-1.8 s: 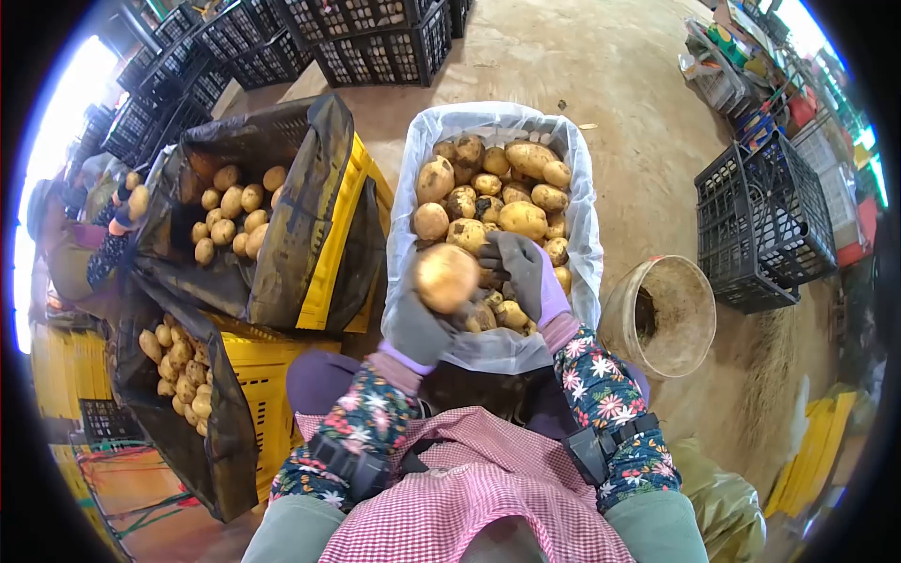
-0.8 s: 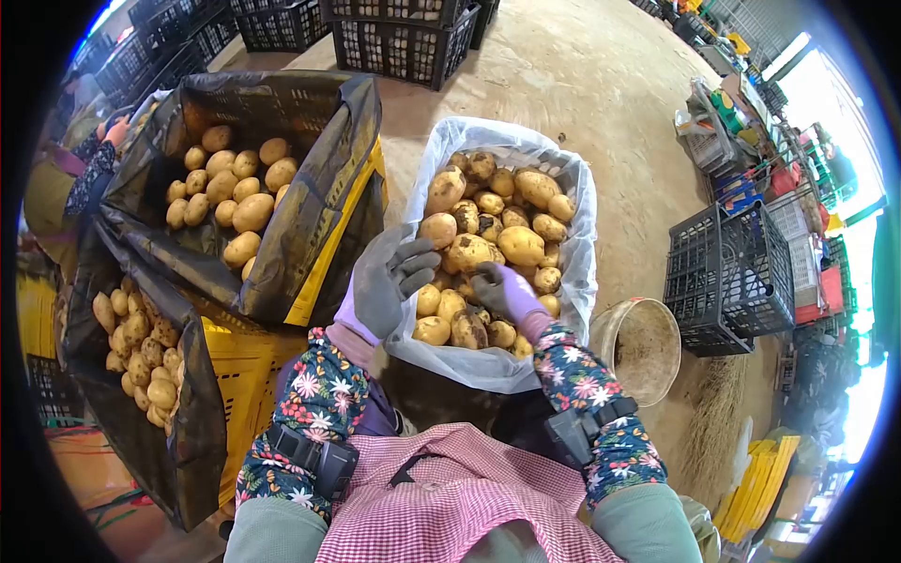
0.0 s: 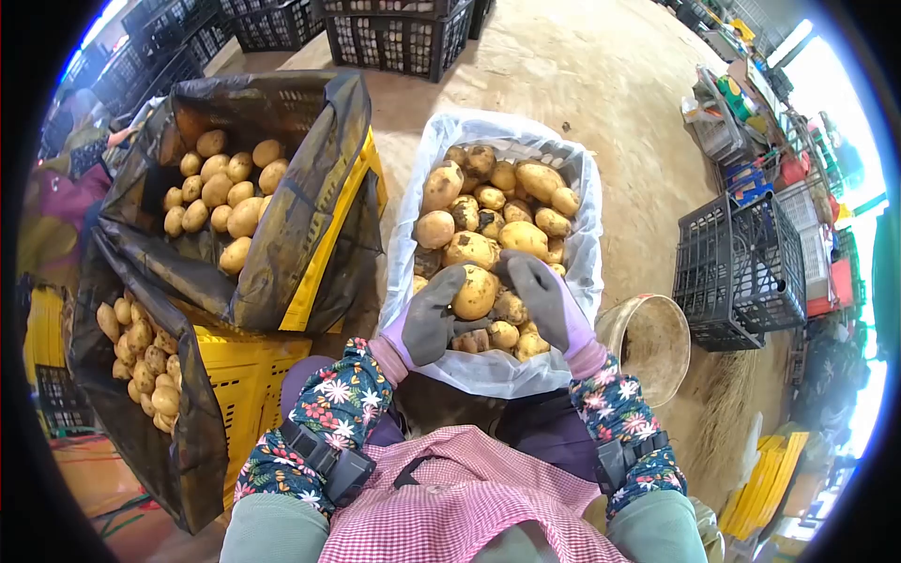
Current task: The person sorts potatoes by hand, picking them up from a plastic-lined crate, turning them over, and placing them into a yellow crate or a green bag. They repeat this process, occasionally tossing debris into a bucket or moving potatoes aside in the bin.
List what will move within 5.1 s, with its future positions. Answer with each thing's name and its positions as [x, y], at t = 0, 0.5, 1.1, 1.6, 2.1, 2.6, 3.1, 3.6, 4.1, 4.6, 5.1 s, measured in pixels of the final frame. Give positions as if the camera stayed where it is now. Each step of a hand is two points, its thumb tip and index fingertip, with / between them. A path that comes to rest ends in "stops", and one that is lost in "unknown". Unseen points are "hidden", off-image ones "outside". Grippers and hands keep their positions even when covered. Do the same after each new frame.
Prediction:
smooth yellow potato: [473, 293] [314, 195] hidden hidden hidden hidden hidden hidden hidden hidden hidden
round golden potato: [556, 273] [553, 271] [516, 279] [446, 274] [439, 272] hidden hidden hidden hidden hidden hidden
pale potato with a dirt patch: hidden hidden hidden [519, 271] [525, 272] [500, 294] [496, 315] [487, 307] [480, 299] [491, 296] [483, 280]
left hand: [457, 271]/[478, 264] [295, 192]/[339, 176] [438, 247]/[453, 243] [444, 262]/[455, 249] [452, 269]/[444, 238] [498, 324]/[492, 273] [499, 341]/[494, 293] [476, 332]/[476, 293] [482, 333]/[475, 299] [475, 320]/[486, 272] [491, 309]/[486, 266]
right hand: [500, 274]/[499, 254] [547, 294]/[542, 277] [532, 262]/[508, 264] [536, 271]/[537, 260] [527, 265]/[522, 255] [517, 288]/[512, 264] [497, 272]/[497, 285] [469, 293]/[481, 293] [471, 291]/[490, 299] [521, 255]/[522, 250] [492, 293]/[499, 254]

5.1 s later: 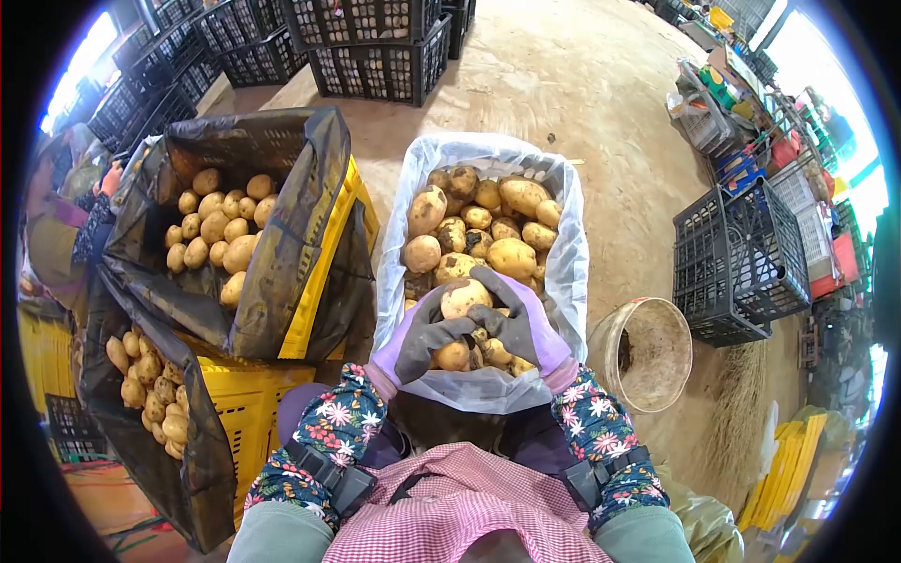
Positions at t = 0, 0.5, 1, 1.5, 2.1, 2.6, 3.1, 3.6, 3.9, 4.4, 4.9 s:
round golden potato: hidden hidden hidden [303, 272] [183, 358] hidden hidden hidden hidden hidden hidden
pale potato with a dirt patch: [465, 300] [477, 308] [471, 325] [273, 227] [146, 321] [237, 348] [448, 338] [464, 329] stops
left hand: [471, 328]/[467, 286] [476, 350]/[473, 294] [471, 342]/[463, 295] [260, 256]/[285, 228] [158, 343]/[136, 310] [251, 389]/[204, 328] [458, 363]/[452, 305] [458, 333]/[468, 307] [471, 348]/[447, 300] [466, 349]/[450, 302] [468, 351]/[459, 303]
right hand: [472, 312]/[477, 274] [457, 310]/[471, 299] [476, 297]/[483, 306] [495, 276]/[493, 282] [483, 289]/[485, 302] [416, 303]/[408, 287] [458, 312]/[449, 308] [478, 307]/[471, 300] [484, 305]/[477, 281] [456, 332]/[457, 293] [470, 317]/[455, 310]

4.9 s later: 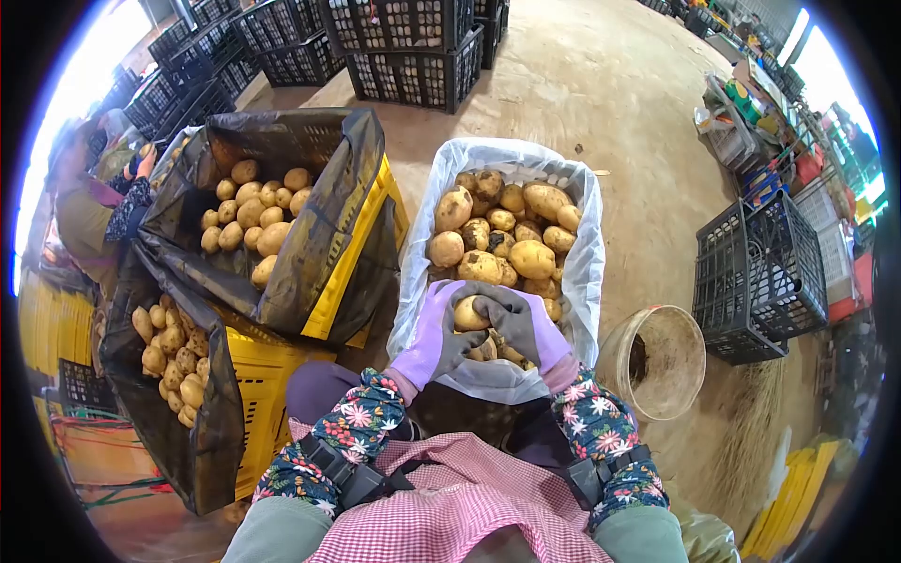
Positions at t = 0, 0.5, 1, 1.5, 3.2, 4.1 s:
pale potato with a dirt patch: [472, 312] [163, 305] [188, 400] hidden hidden hidden
large smooth yellow potato: [532, 259] [532, 259] [527, 255] [523, 279] [259, 219] [276, 202]
left hand: [480, 336]/[474, 290] [157, 306]/[154, 287] [168, 383]/[165, 387] [452, 291]/[454, 268] [246, 210]/[248, 196] [392, 240]/[410, 239]
right hand: [481, 301]/[469, 295] [535, 281]/[537, 267] [529, 260]/[536, 241] [573, 267]/[523, 257] [559, 248]/[544, 250] [459, 248]/[465, 233]

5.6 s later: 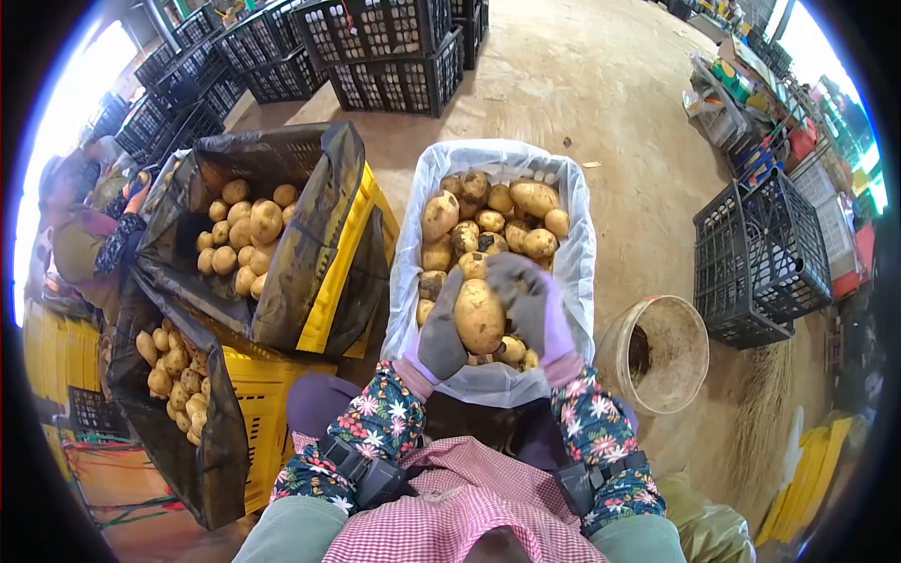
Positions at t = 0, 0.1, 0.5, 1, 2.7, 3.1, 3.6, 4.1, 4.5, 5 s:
oval pinkish-tan potato: [479, 315] [472, 317] [440, 307] [284, 245] hidden hidden hidden hidden hidden hidden
large mud-speckled potato: [474, 266] [474, 266] [474, 266] [474, 266] [500, 292] [495, 307] [486, 312] [467, 294] [476, 312] [464, 311]
left hand: [458, 284]/[479, 277] [446, 276]/[481, 278] [483, 325]/[445, 274] [255, 241]/[288, 224] [506, 308]/[498, 267] [513, 350]/[506, 283] [502, 345]/[492, 280] [450, 288]/[484, 274] [457, 291]/[489, 287] [454, 290]/[487, 291]
right hand: [494, 285]/[491, 270] [508, 272]/[507, 260] [469, 304]/[468, 275] [523, 267]/[521, 260] [512, 309]/[529, 266] [494, 301]/[510, 267] [496, 295]/[503, 267] [481, 304]/[503, 254] [517, 266]/[507, 266] [512, 276]/[504, 274]

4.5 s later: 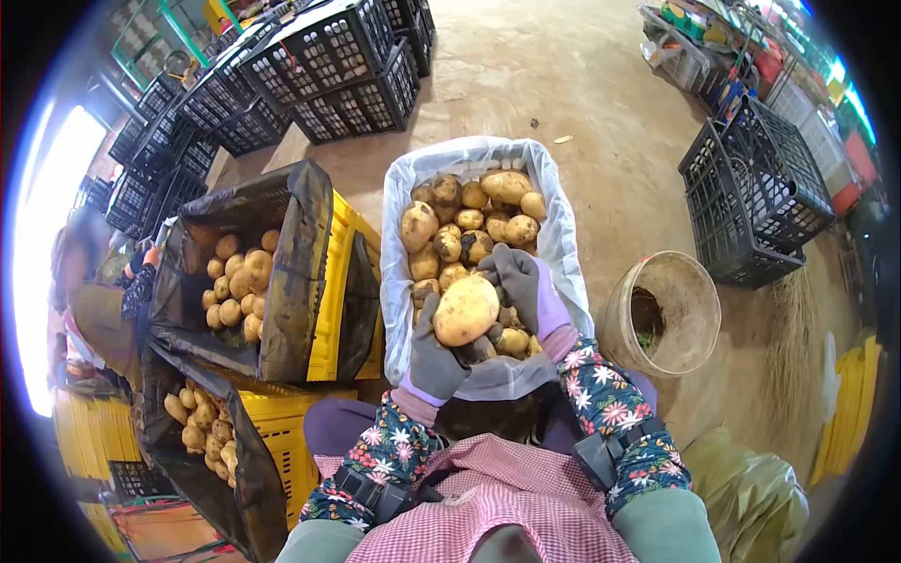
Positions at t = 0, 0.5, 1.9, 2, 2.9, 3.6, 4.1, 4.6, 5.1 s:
large mud-speckled potato: [466, 311] [455, 313] [440, 327] [402, 314] [263, 303] stops
round golden-brown potato: [466, 304] [466, 304] [466, 304] [466, 304] [449, 269] [450, 292] [451, 304] [276, 289] hidden
left hand: [432, 296]/[464, 285] [428, 296]/[464, 290] [393, 308]/[429, 298] [336, 305]/[376, 289] [347, 284]/[373, 276] [418, 294]/[439, 279] [410, 287]/[465, 278] [252, 291]/[292, 263] [348, 273]/[383, 268]
right hand: [487, 259]/[480, 261] [481, 270]/[477, 269] [441, 309]/[439, 284] [462, 279]/[460, 268] [445, 280]/[465, 253] [451, 324]/[457, 261] [466, 304]/[467, 258] [524, 247]/[519, 238] [499, 272]/[492, 250]

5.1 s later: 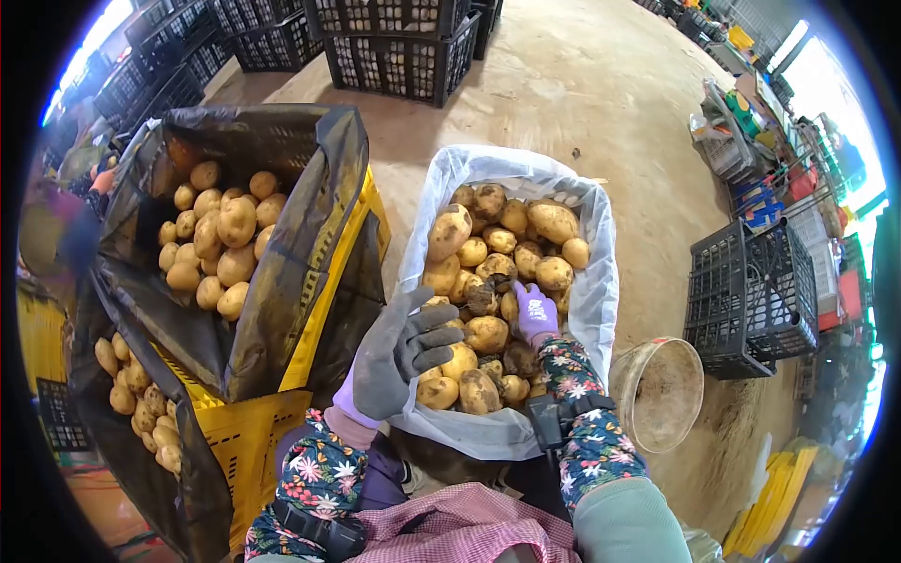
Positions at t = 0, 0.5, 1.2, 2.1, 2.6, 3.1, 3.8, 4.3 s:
yellow potato with dark mud patches: [512, 305] [525, 379] [556, 358] [553, 358] [531, 364] [524, 366] [543, 372] [528, 374]
left hand: [387, 295]/[427, 294] [522, 409]/[501, 334] [550, 333]/[541, 322] [533, 377]/[524, 326] [535, 391]/[529, 321] [538, 398]/[519, 327] [526, 370]/[514, 322] [546, 395]/[530, 345]
right hand: [518, 309]/[517, 283] [570, 356]/[511, 363] [588, 341]/[545, 349] [589, 337]/[553, 331] [541, 359]/[527, 329] [536, 359]/[526, 336] [567, 357]/[539, 346] [546, 352]/[533, 344]

